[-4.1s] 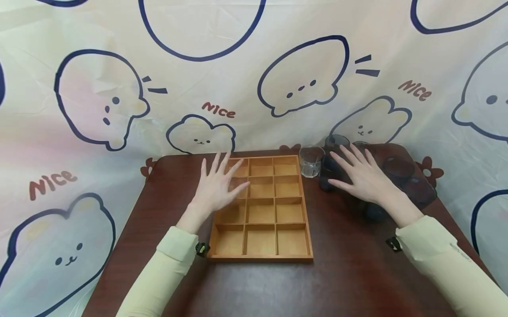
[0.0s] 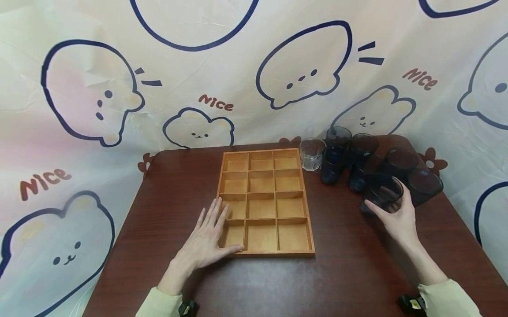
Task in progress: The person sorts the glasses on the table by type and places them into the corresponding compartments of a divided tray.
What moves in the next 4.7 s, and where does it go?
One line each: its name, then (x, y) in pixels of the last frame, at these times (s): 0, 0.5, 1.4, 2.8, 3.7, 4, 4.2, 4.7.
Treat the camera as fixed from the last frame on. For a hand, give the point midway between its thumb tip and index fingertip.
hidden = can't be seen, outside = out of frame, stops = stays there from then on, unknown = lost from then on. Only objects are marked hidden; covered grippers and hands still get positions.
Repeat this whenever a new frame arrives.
tall smoky dark glass: (383, 195) (379, 200) (362, 195) (312, 163) (285, 146) (277, 144) stops
right hand: (374, 190) (376, 191) (358, 183) (307, 149) (281, 134) (273, 135) stops

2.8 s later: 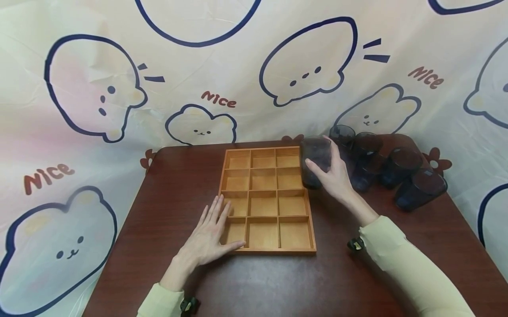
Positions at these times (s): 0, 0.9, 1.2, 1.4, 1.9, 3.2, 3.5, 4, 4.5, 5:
tall smoky dark glass: (315, 162) (287, 144) (280, 142) (280, 142) (280, 143) (283, 148) stops
right hand: (310, 147) (284, 132) (276, 133) (274, 132) (276, 135) (279, 144) (280, 143) (279, 138) (277, 141) (300, 162)

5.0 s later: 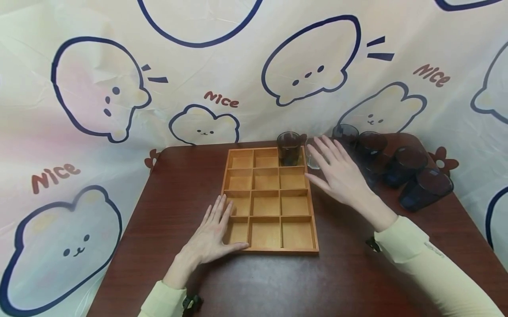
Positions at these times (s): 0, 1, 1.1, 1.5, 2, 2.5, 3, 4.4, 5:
tall smoky dark glass: (425, 189) (425, 189) (425, 189) (425, 189) (425, 189) (426, 189) (427, 189) (423, 192) (408, 190)
right hand: (303, 161) (392, 163) (400, 163) (417, 167) (427, 175) (424, 185) (418, 186) (418, 188) (404, 184)

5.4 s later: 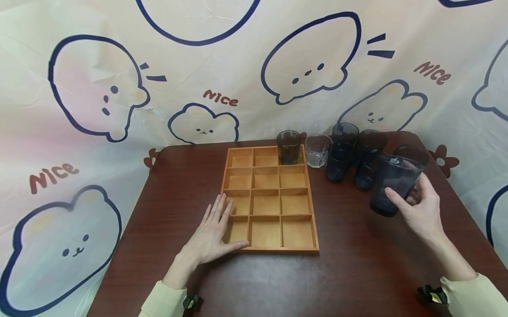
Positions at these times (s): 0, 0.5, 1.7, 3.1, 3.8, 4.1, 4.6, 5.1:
tall smoky dark glass: (395, 185) (370, 176) (301, 163) (290, 165) (290, 167) stops
right hand: (391, 178) (366, 168) (296, 155) (285, 163) (285, 165) (286, 167) (286, 166) (294, 168)

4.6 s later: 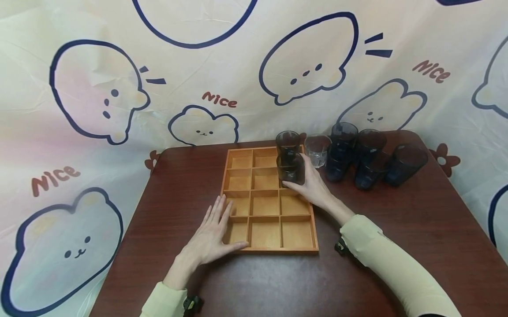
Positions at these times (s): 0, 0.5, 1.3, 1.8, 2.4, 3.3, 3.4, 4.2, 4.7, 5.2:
tall smoky dark glass: (406, 165) (406, 165) (406, 165) (406, 165) (406, 165) (406, 165) (406, 165) (406, 166) (417, 172) (419, 179)
right hand: (285, 166) (292, 169) (332, 172) (371, 166) (405, 162) (410, 156) (409, 156) (400, 162) (412, 169) (417, 175)

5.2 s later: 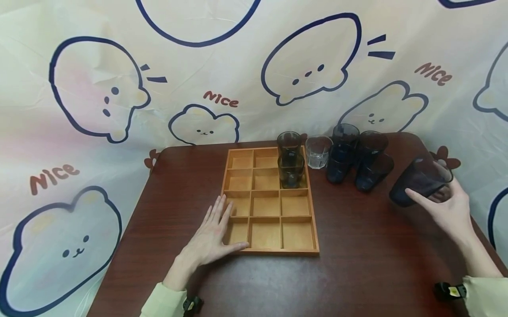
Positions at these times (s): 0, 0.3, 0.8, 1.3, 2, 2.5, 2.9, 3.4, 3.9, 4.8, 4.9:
tall smoky dark glass: (421, 181) (420, 183) (406, 184) (376, 184) (325, 184) (303, 185) (296, 191) (294, 193) stops
right hand: (418, 177) (420, 177) (407, 178) (374, 179) (321, 177) (299, 180) (292, 188) (289, 193) (288, 195) (293, 195) (297, 195)

